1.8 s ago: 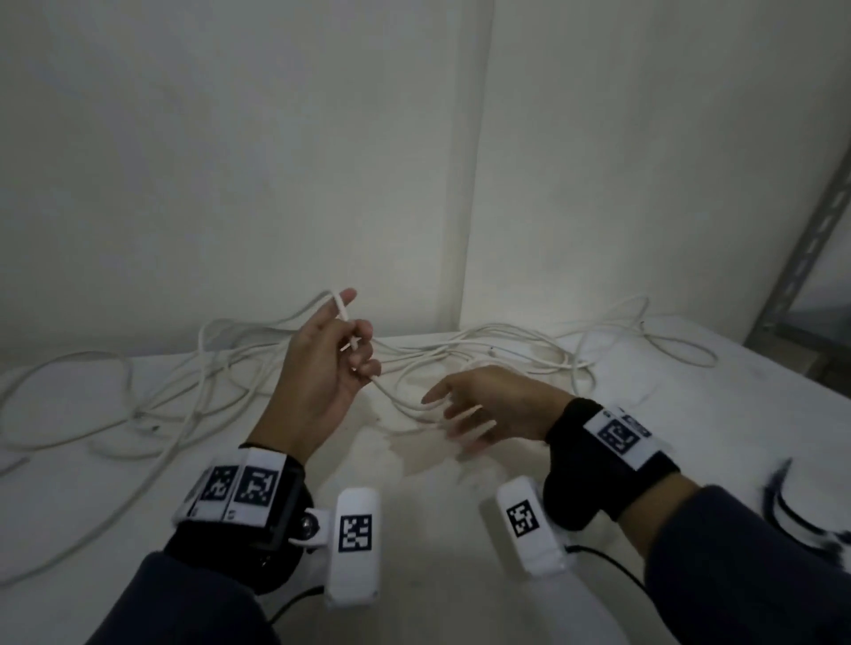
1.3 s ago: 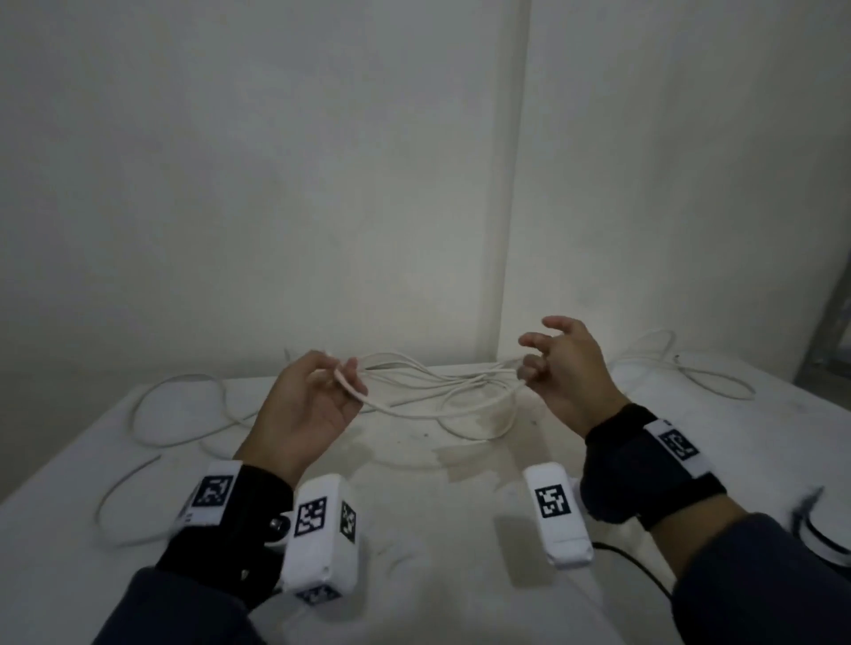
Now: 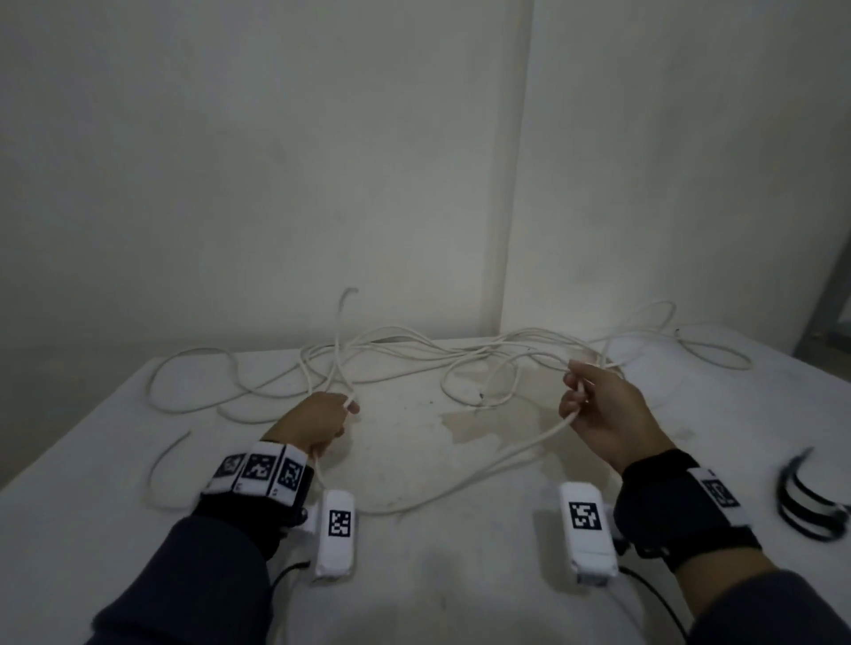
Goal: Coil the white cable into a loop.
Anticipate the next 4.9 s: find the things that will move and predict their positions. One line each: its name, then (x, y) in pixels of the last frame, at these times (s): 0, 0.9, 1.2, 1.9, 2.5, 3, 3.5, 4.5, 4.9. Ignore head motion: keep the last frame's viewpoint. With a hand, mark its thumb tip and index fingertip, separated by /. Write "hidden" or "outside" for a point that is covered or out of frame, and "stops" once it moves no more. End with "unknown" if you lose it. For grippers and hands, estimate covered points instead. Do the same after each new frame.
white cable: (459, 484) (467, 439) (441, 471) (460, 520) (458, 450) (443, 420) (458, 415) (451, 452) (441, 476)
left hand: (337, 408)/(352, 405) (421, 429)/(445, 427) (373, 426)/(381, 426) (459, 467)/(468, 454) (439, 442)/(440, 439) (440, 435)/(434, 432) (424, 411)/(442, 422) (429, 400)/(436, 428) (428, 424)/(437, 454)
right hand: (566, 365)/(570, 366) (514, 411)/(515, 388) (504, 402)/(501, 403) (462, 446)/(471, 425) (438, 488)/(432, 440) (464, 431)/(462, 412) (475, 392)/(466, 399) (457, 412)/(464, 418) (445, 460)/(433, 442)

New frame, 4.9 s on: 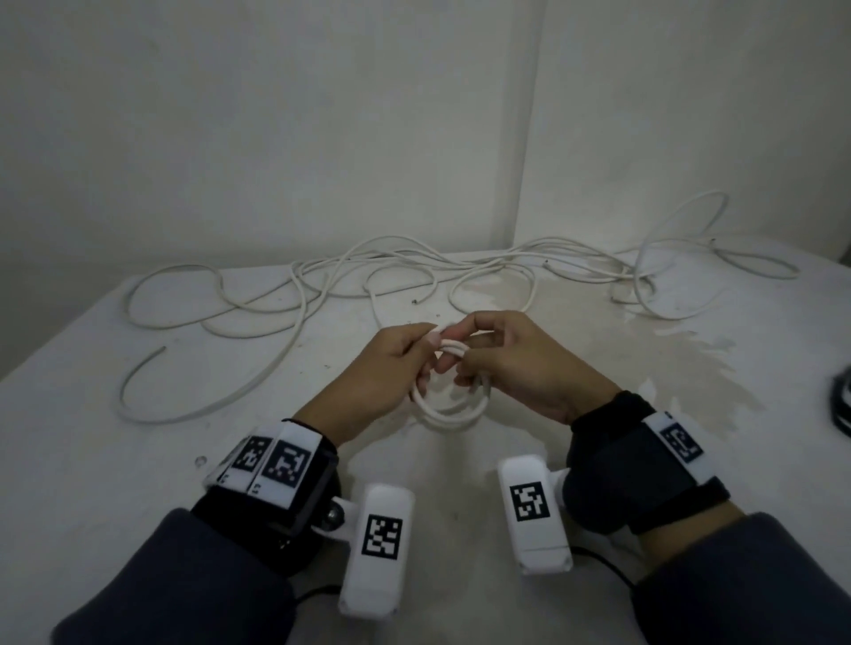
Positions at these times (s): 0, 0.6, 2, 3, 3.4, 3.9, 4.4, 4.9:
white cable: (451, 386) (450, 367) (453, 336) (468, 342) (462, 361) (445, 372) (428, 375) (427, 342)
left hand: (435, 330)/(446, 362) (423, 309)/(447, 322) (464, 286)/(456, 316) (422, 322)/(432, 292) (439, 321)/(469, 319) (442, 298)/(466, 323) (453, 313)/(462, 343) (433, 276)/(435, 290)
right hand: (455, 368)/(441, 349) (456, 347)/(437, 333) (460, 327)/(449, 339) (485, 299)/(466, 314) (463, 314)/(444, 333) (441, 318)/(428, 346) (468, 318)/(469, 313) (458, 306)/(472, 315)

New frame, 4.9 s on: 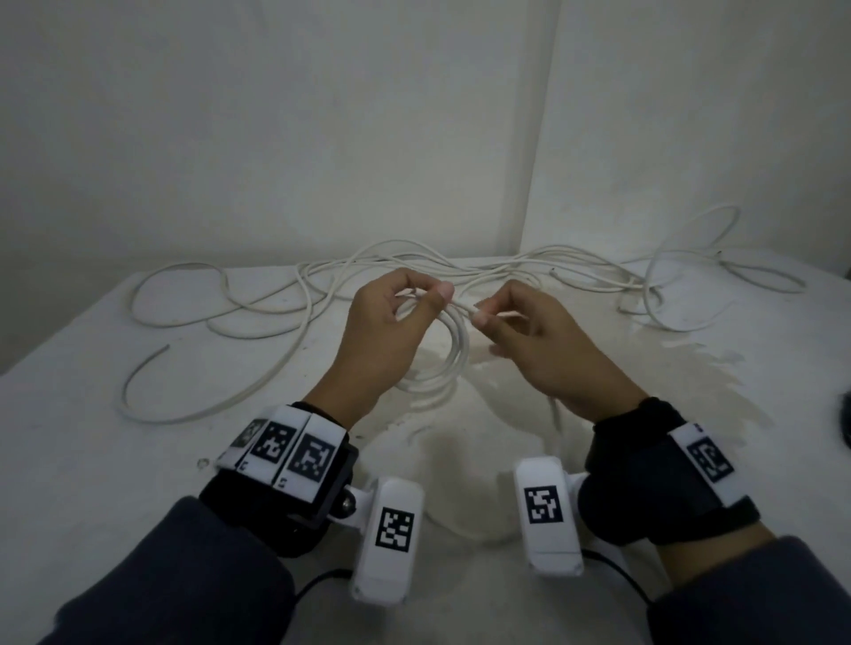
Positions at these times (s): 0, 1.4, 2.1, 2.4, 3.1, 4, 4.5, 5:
white cable: (435, 348) (549, 315) (507, 326) (468, 382) (462, 374) (474, 371) (456, 353) (461, 356)
left hand: (444, 283)/(444, 296) (457, 327)/(488, 372) (404, 301)/(423, 313) (394, 288)/(415, 307) (431, 302)/(464, 314) (459, 343)/(461, 363) (431, 319)/(440, 339) (435, 321)/(446, 337)
right hand: (467, 314)/(481, 323) (590, 287)/(578, 266) (535, 293)/(518, 283) (471, 333)/(448, 336) (461, 329)/(450, 331) (486, 295)/(475, 321) (487, 308)/(468, 302) (471, 321)/(455, 307)

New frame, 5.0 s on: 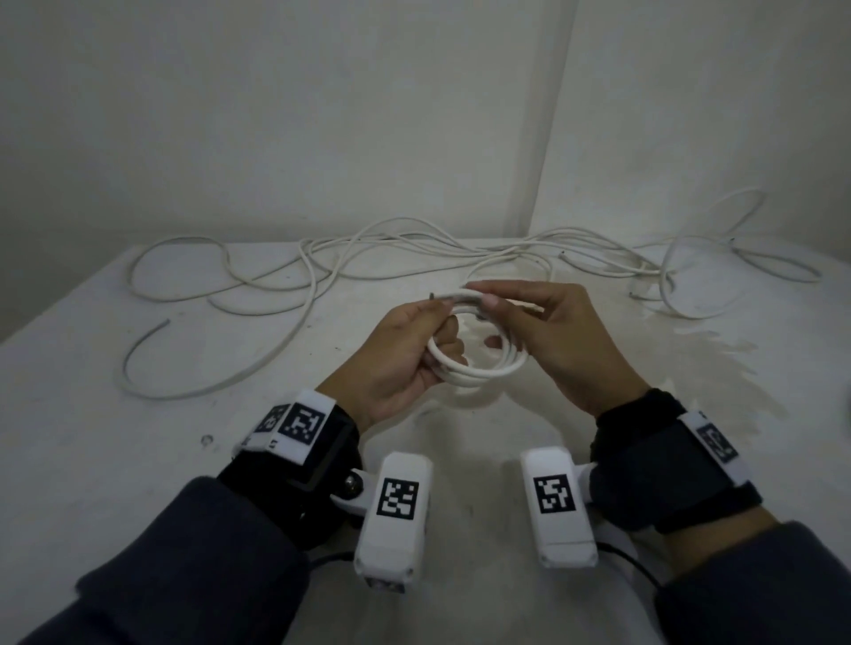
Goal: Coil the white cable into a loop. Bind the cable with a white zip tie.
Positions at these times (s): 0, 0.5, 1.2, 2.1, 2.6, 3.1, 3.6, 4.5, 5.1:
white cable: (473, 338) (471, 353) (445, 343) (487, 337) (464, 361) (522, 388) (648, 379) (648, 382) (558, 369)
left hand: (447, 301)/(460, 318) (459, 284)/(468, 309) (428, 282)/(414, 306) (453, 314)/(473, 296) (439, 325)/(452, 319) (514, 334)/(520, 364) (621, 329)/(633, 357) (629, 333)/(638, 359) (550, 312)/(554, 342)
right hand: (485, 301)/(469, 287) (469, 306)/(459, 291) (484, 306)/(492, 313) (484, 302)/(491, 299) (468, 349)/(473, 323) (527, 357)/(531, 350) outside outside (634, 277)/(632, 282)

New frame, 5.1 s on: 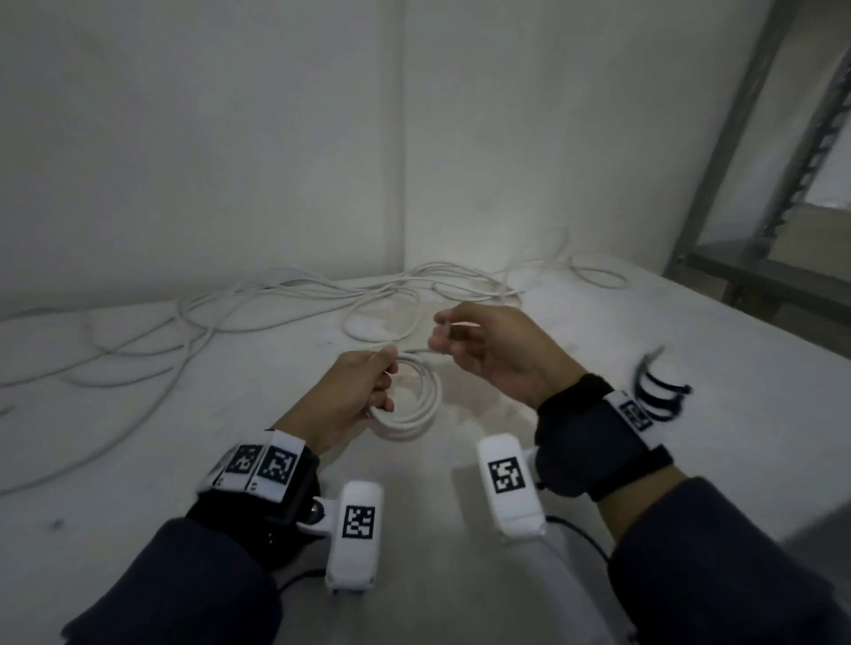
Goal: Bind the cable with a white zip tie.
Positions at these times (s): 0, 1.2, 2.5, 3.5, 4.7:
white cable: (406, 392) (317, 407) (320, 412) stops
white zip tie: hidden (320, 325) (330, 341) (326, 356) (324, 355)
left hand: (395, 345)/(398, 370) (307, 355)/(307, 380) (309, 352)/(326, 362) (310, 346)/(336, 349) (316, 355)/(340, 348)
right hand: (444, 312)/(441, 316) (319, 373)/(324, 369) (329, 340)/(321, 339) (331, 357)/(318, 343) (332, 362)/(313, 344)

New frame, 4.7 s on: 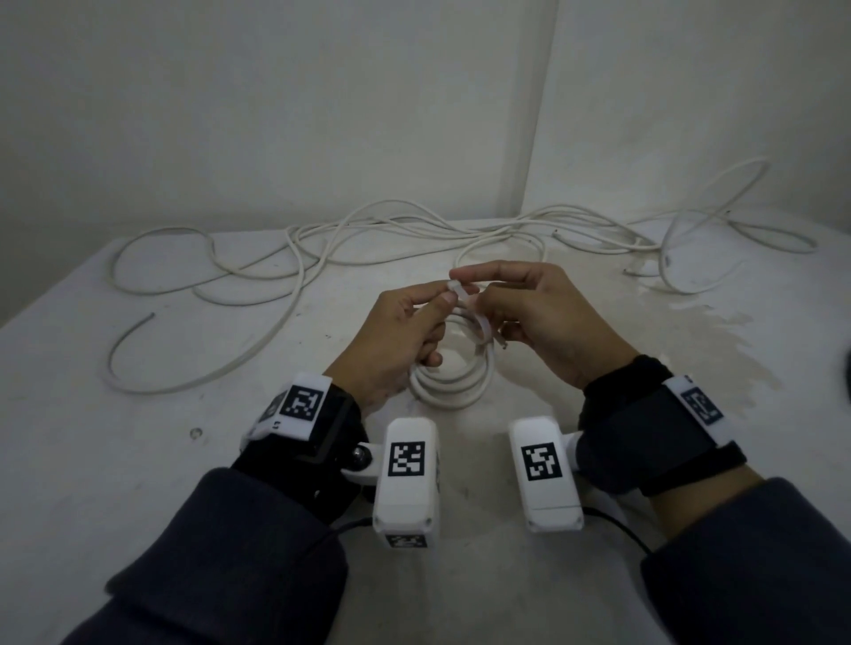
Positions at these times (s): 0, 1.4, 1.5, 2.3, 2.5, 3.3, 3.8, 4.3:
white cable: (452, 362) (455, 367) (455, 366) (469, 373) (466, 372) (471, 373) (479, 376) (694, 286)
white zip tie: (460, 294) (464, 296) (466, 298) (492, 290) (484, 299) (494, 276) (505, 288) (714, 219)
left hand: (451, 292)/(478, 287) (452, 292)/(467, 301) (454, 293)/(469, 303) (469, 300)/(489, 323) (464, 306)/(487, 327) (486, 306)/(478, 328) (507, 315)/(489, 333) (703, 229)/(705, 236)
right hand: (470, 302)/(450, 280) (460, 310)/(468, 288) (460, 305)/(473, 291) (511, 233)/(498, 249) (490, 249)/(479, 269) (479, 288)/(481, 293) (495, 301)/(497, 302) (720, 206)/(705, 231)

